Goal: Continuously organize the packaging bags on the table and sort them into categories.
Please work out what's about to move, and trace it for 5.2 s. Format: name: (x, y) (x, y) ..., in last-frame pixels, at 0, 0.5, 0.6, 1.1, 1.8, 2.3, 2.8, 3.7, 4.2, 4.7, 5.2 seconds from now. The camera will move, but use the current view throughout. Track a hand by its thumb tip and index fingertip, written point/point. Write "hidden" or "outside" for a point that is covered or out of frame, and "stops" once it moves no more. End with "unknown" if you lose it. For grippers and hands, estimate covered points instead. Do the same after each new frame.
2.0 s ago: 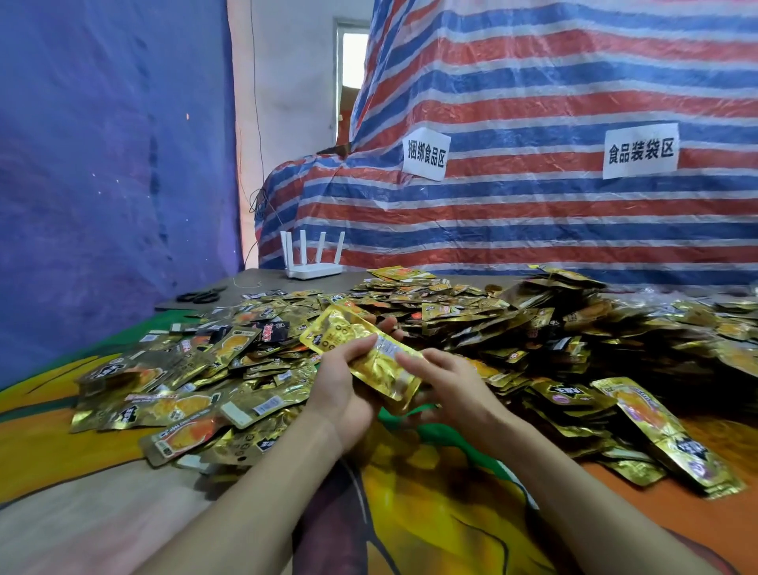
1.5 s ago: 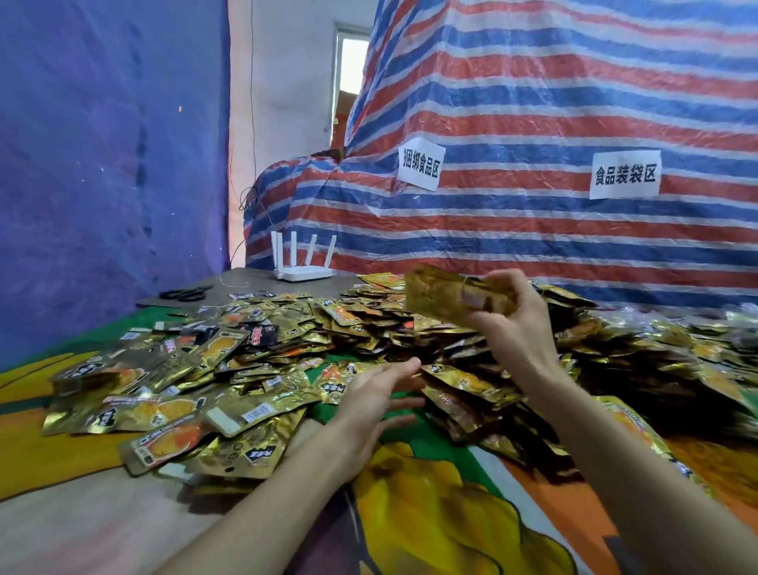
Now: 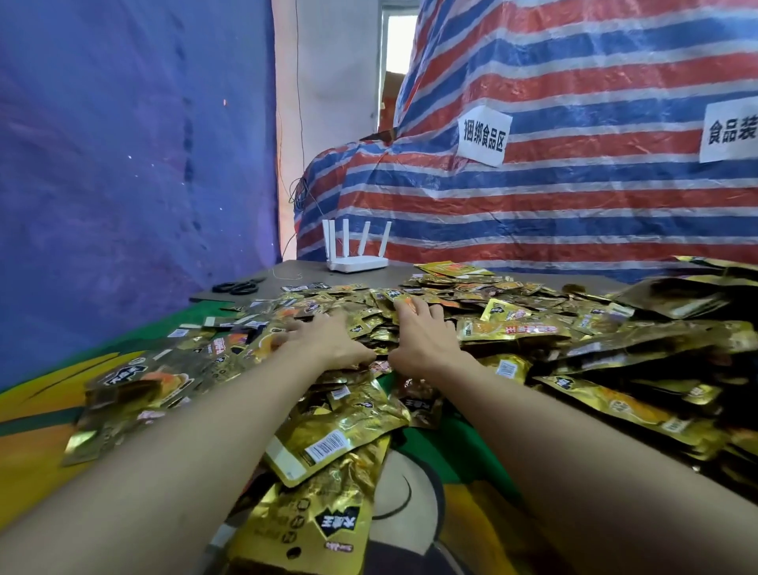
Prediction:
stack of gold and black snack packets: hidden (391, 320) (390, 311) (447, 324) (500, 365) (534, 400) (553, 455) (531, 472) (523, 407) (572, 427) (579, 463)
left hand: (373, 354)/(341, 316) (359, 330)/(366, 330) (352, 323)/(357, 318) (318, 308)/(337, 286) (472, 334)/(436, 276) (473, 385)/(517, 321) (553, 503)/(510, 361) (520, 489)/(490, 396) (529, 447)/(506, 421) (579, 472)/(540, 393) (663, 533)/(608, 435)
right hand: (396, 355)/(399, 300) (418, 334)/(405, 328) (419, 323)/(406, 314) (490, 289)/(485, 289) (540, 376)/(533, 368) (536, 381)/(530, 394) (568, 347)/(546, 408) (524, 382)/(517, 412) (614, 309)/(560, 342) (541, 389)/(528, 358) (631, 344)/(532, 384)

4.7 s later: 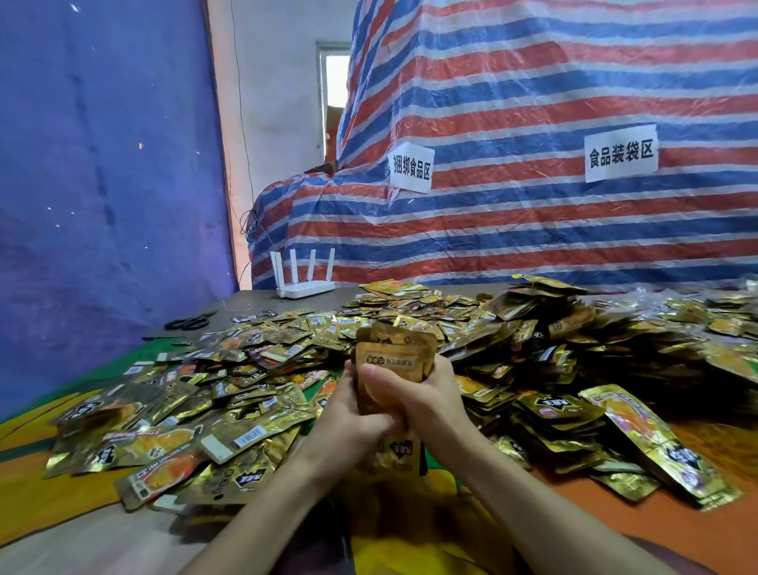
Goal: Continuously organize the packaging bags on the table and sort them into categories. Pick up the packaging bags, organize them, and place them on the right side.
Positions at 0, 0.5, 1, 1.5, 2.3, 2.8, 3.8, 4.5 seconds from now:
stack of gold and black snack packets: (393, 397) (393, 417) (402, 408) (401, 403) (394, 410) (363, 407) (368, 421) (327, 378)
yellow rubber band: hidden hidden hidden hidden (631, 350) (381, 385) (393, 378) hidden
left hand: (398, 423)/(391, 380) (422, 445)/(419, 400) (415, 412)/(414, 369) (423, 420)/(410, 334) (421, 419)/(409, 342) (388, 401)/(395, 402) (389, 408)/(401, 395) (342, 347)/(310, 343)
right hand: (363, 375)/(361, 359) (409, 344)/(380, 375) (413, 335)/(404, 349) (661, 380)/(651, 381) (636, 345)/(638, 353) (378, 374)/(383, 378) (419, 356)/(400, 328) (353, 409)/(361, 366)

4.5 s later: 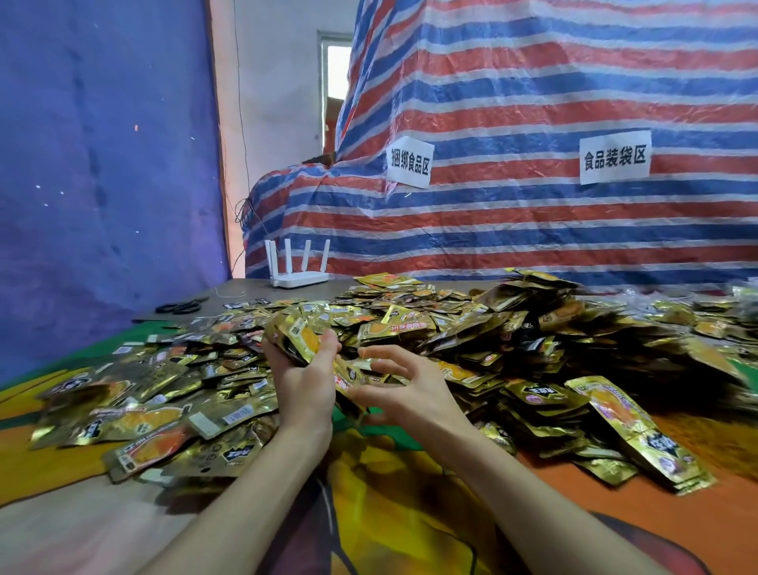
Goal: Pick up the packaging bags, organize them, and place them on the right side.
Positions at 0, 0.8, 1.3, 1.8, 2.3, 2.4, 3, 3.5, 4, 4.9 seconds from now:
stack of gold and black snack packets: (317, 359) (343, 360) (350, 363) (323, 370) (358, 386) (366, 380) (471, 310) hidden hidden hidden
left hand: (333, 330)/(302, 326) (337, 325)/(380, 346) (340, 330)/(383, 341) (339, 332)/(354, 326) (333, 320)/(362, 324) (324, 318)/(358, 326) (389, 353)/(414, 372) (412, 396)/(417, 390) (276, 336)/(266, 330) (251, 319)/(266, 321)
right hand: (343, 390)/(353, 349) (341, 393)/(357, 343) (404, 347)/(364, 350) (353, 380)/(349, 363) (347, 404)/(347, 368) (360, 397)/(356, 357) (471, 308)/(466, 297) (416, 319)/(415, 297) (325, 353)/(318, 321) (327, 330)/(320, 333)

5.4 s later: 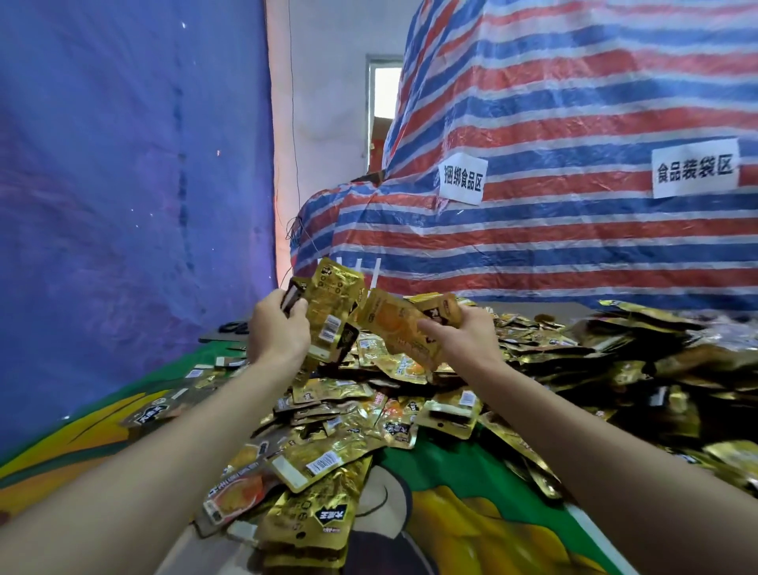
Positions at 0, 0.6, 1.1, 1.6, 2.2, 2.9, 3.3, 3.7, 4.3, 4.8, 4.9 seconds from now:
bunch of gold and black snack packets: (361, 318) (416, 388) (474, 397) (443, 399) (484, 408) (499, 433) (499, 447) (491, 451) (473, 421) (476, 412) (474, 415)
left hand: (298, 296)/(301, 307) (360, 334)/(335, 338) (335, 290)/(341, 314) (393, 382)/(361, 377) (462, 391)/(425, 375) (507, 449)/(482, 374) (525, 467)/(471, 382) (513, 475)/(486, 419) (484, 461)/(496, 411) (516, 436)/(493, 401) (517, 441)/(498, 399)
right hand: (419, 321)/(422, 327) (490, 399)/(493, 402) (489, 398)/(495, 386) (479, 428)/(478, 390) (478, 403)/(486, 389) (542, 363)/(488, 375) (537, 362)/(478, 385) (527, 377)/(481, 394) (492, 376)/(478, 396) (503, 361)/(463, 388) (499, 364)/(460, 394)

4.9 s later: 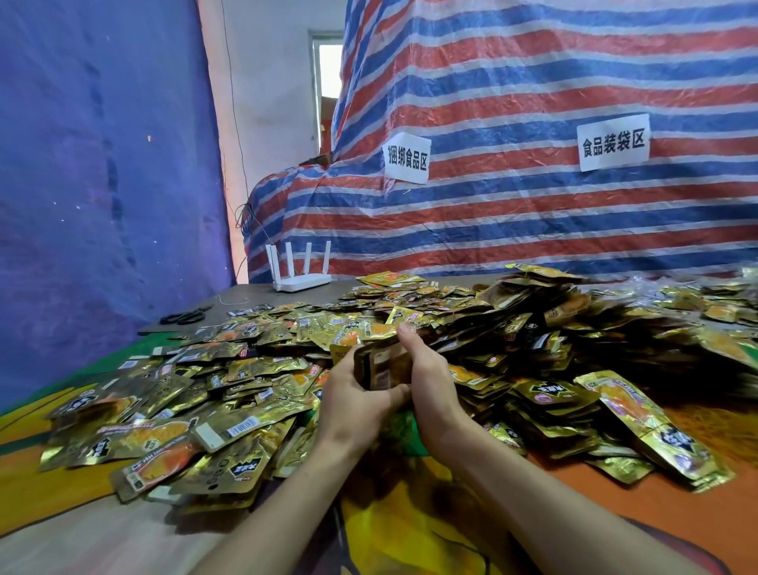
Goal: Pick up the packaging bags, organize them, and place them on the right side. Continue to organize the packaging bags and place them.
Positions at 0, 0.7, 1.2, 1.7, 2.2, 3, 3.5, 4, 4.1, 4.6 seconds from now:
bunch of gold and black snack packets: (379, 370) (379, 385) (419, 394) (403, 398) (400, 398) (379, 388) (367, 395) (357, 395) (364, 399) (363, 400)
yellow rubber band: hidden hidden hidden hidden (756, 410) (417, 343) (383, 371) (387, 376) (385, 375) (394, 377)
left hand: (415, 387)/(400, 354) (403, 388)/(414, 361) (435, 412)/(436, 403) (431, 408)/(430, 390) (431, 405)/(433, 375) (397, 373)/(404, 347) (385, 383)/(393, 362) (373, 380)/(384, 374) (378, 385)/(387, 382) (384, 388)/(395, 381)
right hand: (399, 323)/(367, 353) (390, 337)/(387, 326) (685, 377)/(681, 370) outside outside (422, 333)/(429, 328) (386, 363)/(392, 358) (390, 358)/(392, 358) (384, 360)/(383, 356) (405, 351)/(403, 364)

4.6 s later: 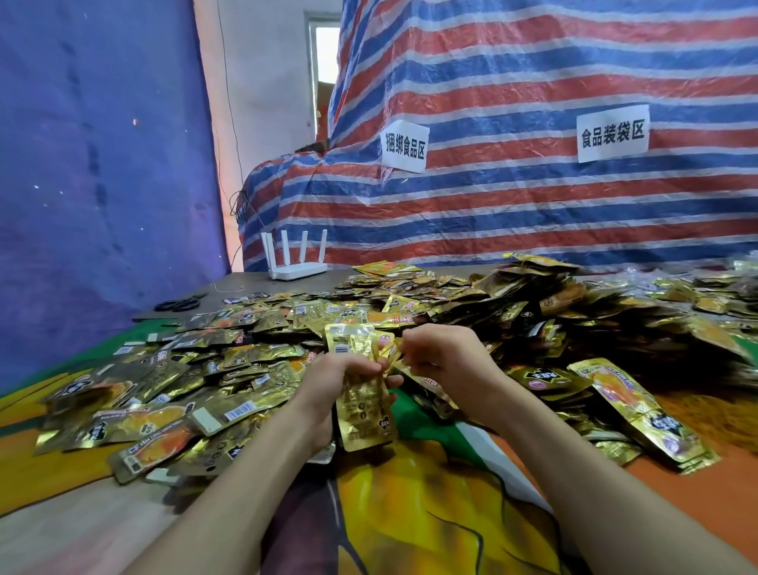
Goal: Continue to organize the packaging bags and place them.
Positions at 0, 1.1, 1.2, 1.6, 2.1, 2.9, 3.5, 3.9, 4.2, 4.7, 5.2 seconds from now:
bunch of gold and black snack packets: (360, 385) (346, 341) (346, 341) (358, 360) (358, 352) (496, 308) hidden hidden hidden hidden hidden
handful of gold snack packets: hidden hidden hidden hidden hidden hidden hidden hidden hidden (261, 334) (247, 293)
handful of gold snack packets: hidden hidden hidden hidden hidden hidden hidden hidden (319, 313) (305, 315) (312, 284)
left hand: (381, 373)/(392, 367) (346, 313)/(367, 313) (346, 315)/(373, 309) (361, 323)/(389, 316) (372, 327)/(388, 321) (387, 328)/(352, 286) (283, 369)/(276, 353) (269, 370)/(263, 341) (264, 385)/(277, 344) (256, 342)/(268, 334) (229, 292)/(230, 300)
right hand: (402, 337)/(400, 350) (344, 389)/(356, 319) (352, 390)/(357, 324) (363, 356)/(371, 338) (368, 371)/(363, 353) (471, 304)/(467, 255) (352, 351)/(348, 334) (316, 353)/(313, 320) (316, 352)/(323, 309) (318, 329)/(313, 329) (313, 278)/(306, 289)

